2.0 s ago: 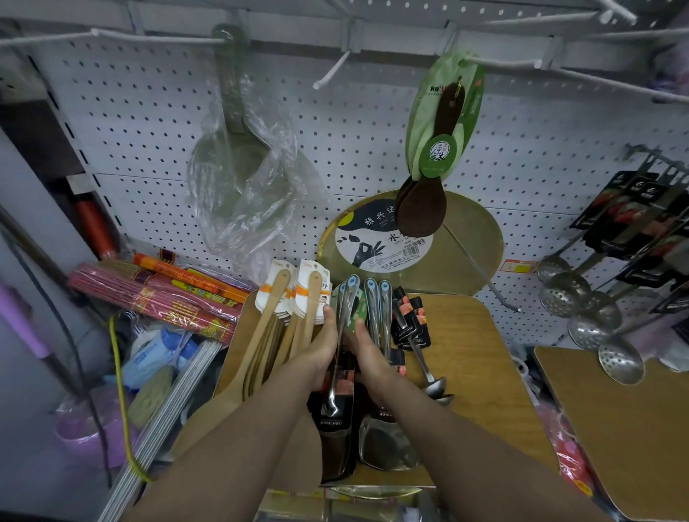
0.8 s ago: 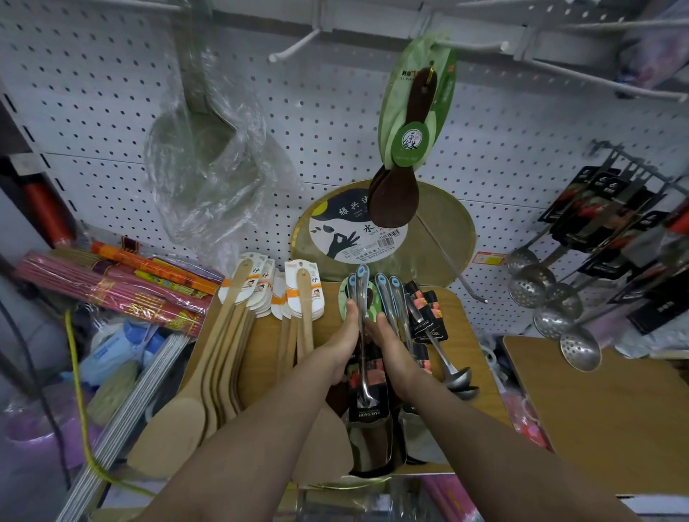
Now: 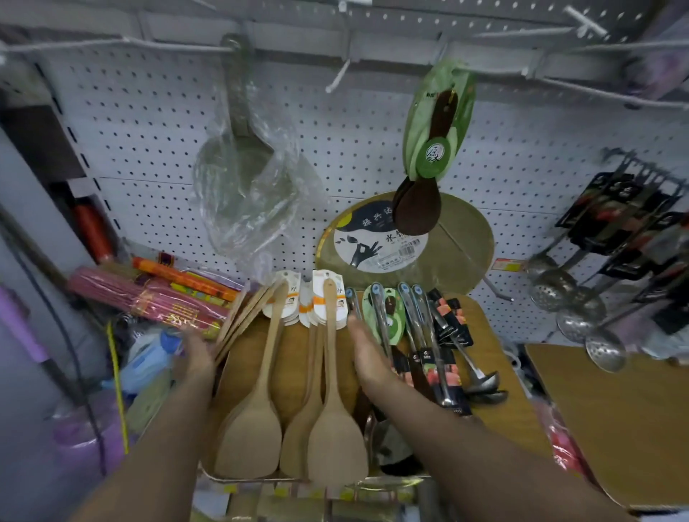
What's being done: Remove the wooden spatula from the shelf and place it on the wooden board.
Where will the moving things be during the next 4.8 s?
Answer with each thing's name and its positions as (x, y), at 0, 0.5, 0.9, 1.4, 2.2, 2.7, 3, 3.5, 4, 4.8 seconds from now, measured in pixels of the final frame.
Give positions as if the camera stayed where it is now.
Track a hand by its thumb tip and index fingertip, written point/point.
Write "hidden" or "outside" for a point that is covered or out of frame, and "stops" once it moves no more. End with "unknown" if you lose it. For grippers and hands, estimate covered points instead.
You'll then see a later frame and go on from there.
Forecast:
bunch of light wooden spatulas: (224, 344) (210, 356) (206, 375) (196, 375) (222, 368) (211, 377) (206, 376) (186, 379) (197, 385) (296, 364)
left hand: (181, 317)/(201, 346) (182, 330)/(225, 345) (193, 335)/(219, 350) (183, 327)/(215, 349) (184, 333)/(210, 356) (188, 345)/(207, 353) (185, 367)/(201, 365) (189, 324)/(201, 335) (200, 313)/(216, 334) (299, 309)/(298, 317)
right hand: (356, 313)/(353, 311) (307, 315)/(307, 322) (276, 331)/(262, 332) (214, 346)/(203, 360) (210, 351)/(220, 364) (212, 352)/(220, 369) (209, 345)/(215, 365) (182, 351)/(173, 357) (158, 362)/(158, 370) (263, 374)/(291, 360)

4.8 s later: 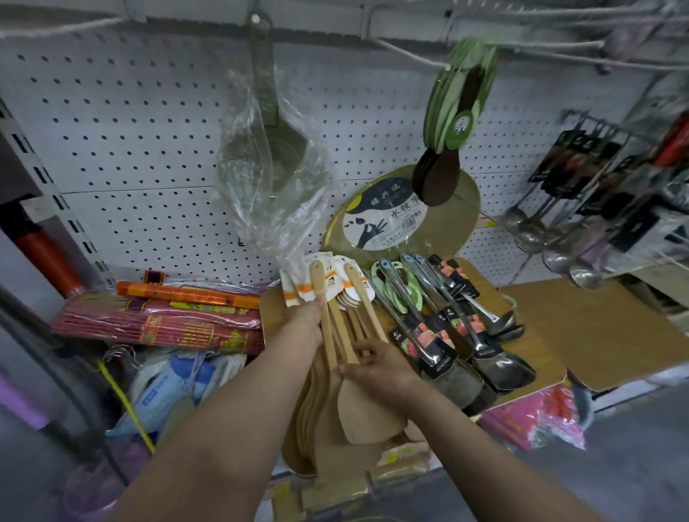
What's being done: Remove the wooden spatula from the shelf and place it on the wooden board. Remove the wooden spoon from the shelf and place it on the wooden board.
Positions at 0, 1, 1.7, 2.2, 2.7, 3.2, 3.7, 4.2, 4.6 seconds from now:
long dark wooden ladle with green card: hidden hidden hidden (678, 194) (678, 194) (678, 194) (674, 185) (686, 205) outside
left hand: (325, 297)/(322, 306) (324, 284)/(336, 296) (592, 291)/(554, 284) outside outside outside outside outside outside
right hand: (337, 362)/(350, 344) (365, 352)/(367, 341) (615, 306)/(604, 312) outside outside outside outside outside outside

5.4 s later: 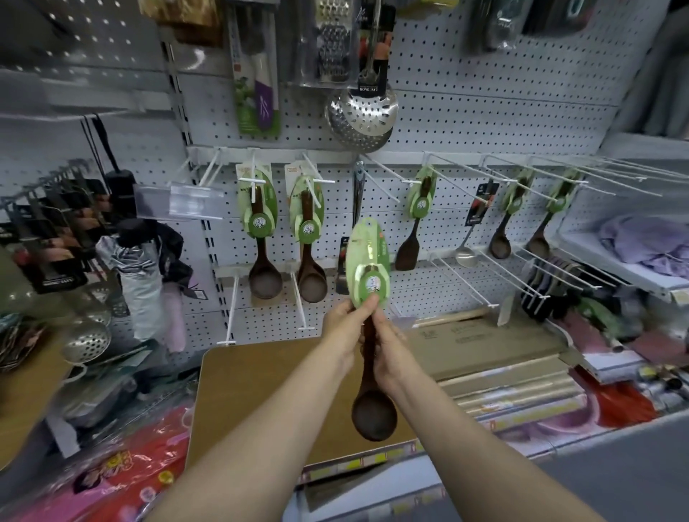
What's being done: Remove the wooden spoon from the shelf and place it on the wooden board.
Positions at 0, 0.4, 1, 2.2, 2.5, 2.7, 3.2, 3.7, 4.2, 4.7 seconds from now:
long dark wooden ladle with green card: (370, 328) (314, 317) (274, 285) (281, 298) (280, 307) (285, 312) (280, 324) (258, 322) (251, 323) (238, 319)
dark wooden spoons with green cards: (308, 239) (308, 239) (309, 241) (319, 267) (328, 278) (332, 290) (325, 311) (301, 307) (279, 312) (262, 308)
left hand: (377, 294)/(377, 298) (315, 275)/(320, 279) (276, 248)/(279, 258) (283, 264)/(283, 264) (282, 274)/(282, 273) (284, 283)/(286, 284) (277, 294)/(276, 296) (253, 289)/(253, 288) (266, 298)/(255, 288) (265, 302)/(247, 288)
right hand: (367, 309)/(358, 317) (333, 291)/(323, 308) (313, 224)/(326, 228) (314, 245)/(312, 240) (321, 257)/(320, 249) (324, 270)/(323, 261) (315, 288)/(314, 281) (291, 281)/(291, 276) (269, 281)/(268, 280) (254, 277)/(251, 283)

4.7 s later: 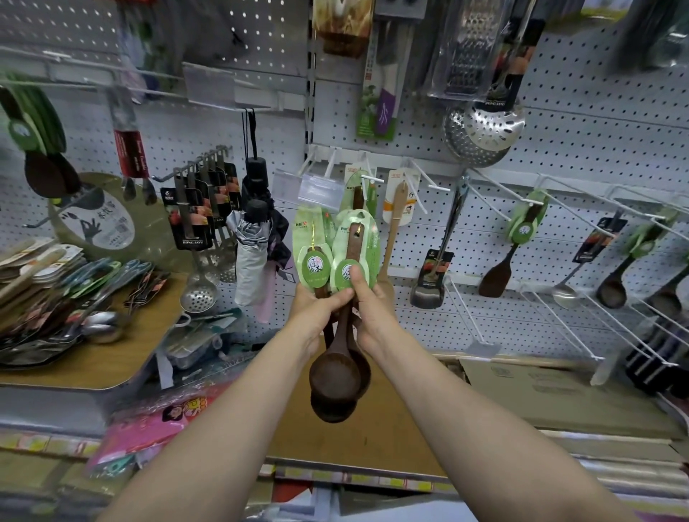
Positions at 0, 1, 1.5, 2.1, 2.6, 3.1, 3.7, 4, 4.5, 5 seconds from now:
long dark wooden ladle with green card: (321, 307) (306, 292) (301, 298) (289, 312) (290, 330) (275, 376) (158, 426) (57, 393) outside outside
dark wooden spoons with green cards: (346, 301) (326, 290) (322, 298) (312, 310) (316, 327) (307, 368) (201, 406) (95, 381) outside (27, 274)
dark wooden spoons with green cards: (358, 197) (358, 226) (350, 231) (348, 243) (351, 268) (361, 311) (305, 374) (129, 376) (2, 316) (34, 262)
left hand: (355, 296)/(338, 279) (333, 282)/(321, 266) (336, 287)/(316, 273) (324, 298)/(300, 284) (328, 318)/(309, 296) (327, 358)/(296, 330) (209, 397)/(189, 381) (107, 365)/(91, 348) outside (32, 267)/(29, 259)
right hand: (350, 270)/(345, 276) (352, 225)/(359, 228) (346, 233)/(346, 234) (345, 239)/(340, 242) (346, 259)/(344, 259) (360, 297)/(357, 290) (309, 343)/(299, 352) (140, 339)/(129, 359) (18, 279)/(17, 301) (55, 238)/(40, 256)

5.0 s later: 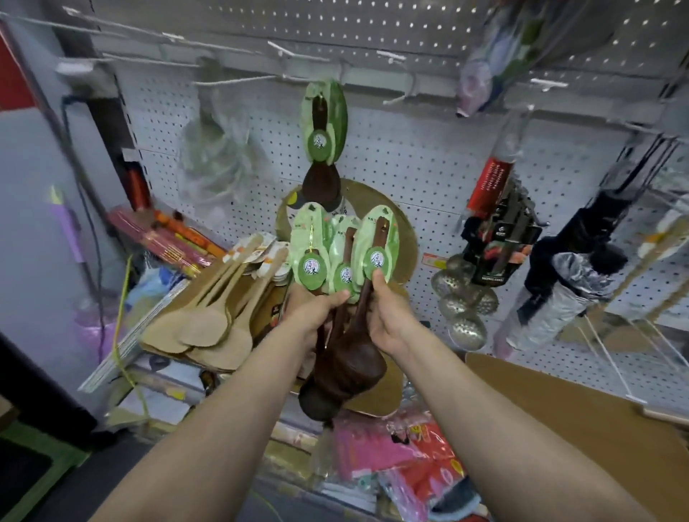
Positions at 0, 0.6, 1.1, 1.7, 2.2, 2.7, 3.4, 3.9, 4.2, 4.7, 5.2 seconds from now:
long dark wooden ladle with green card: (314, 307) (319, 285) (348, 369) (349, 333) (349, 316) (345, 320) (341, 309) (335, 311) (333, 312) stops
dark wooden spoons with green cards: (341, 301) (347, 289) (375, 362) (370, 326) (367, 312) (367, 318) (365, 305) (362, 300) (362, 300) (357, 295) (352, 293)
dark wooden spoons with green cards: (367, 296) (375, 287) (406, 361) (391, 318) (386, 304) (389, 313) (391, 323) (388, 309) stops
left hand: (354, 297)/(334, 283) (359, 285)/(330, 266) (391, 355)/(354, 339) (384, 321)/(365, 316) (379, 303)/(366, 308) (377, 303)/(363, 313) (367, 280)/(343, 289) (366, 276)/(333, 277) (364, 278)/(333, 279) (325, 247)/(309, 254) (235, 237)/(233, 252)
right hand: (375, 269)/(348, 281) (386, 268)/(368, 273) (414, 335)/(389, 339) (398, 294)/(378, 311) (390, 283)/(375, 299) (389, 287)/(383, 311) (394, 301)/(384, 316) (371, 278)/(385, 291) (369, 276)/(382, 289) (355, 244)/(371, 259) (277, 262)/(279, 276)

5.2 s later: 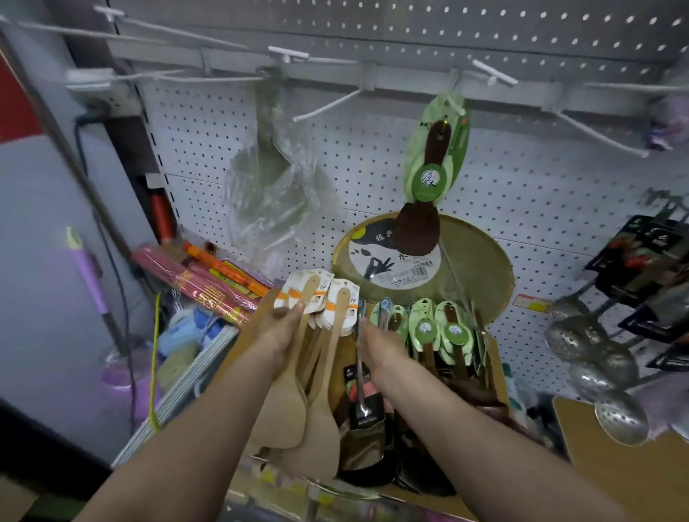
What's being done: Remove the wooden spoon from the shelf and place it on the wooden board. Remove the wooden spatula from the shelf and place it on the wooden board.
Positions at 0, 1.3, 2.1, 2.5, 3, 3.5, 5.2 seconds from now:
bunch of light wooden spatulas: (291, 361) (265, 354) outside outside outside outside outside
left hand: (307, 295)/(299, 307) (282, 308)/(281, 306) outside outside outside outside outside
right hand: (360, 323)/(359, 337) (257, 334)/(251, 339) outside outside outside outside outside

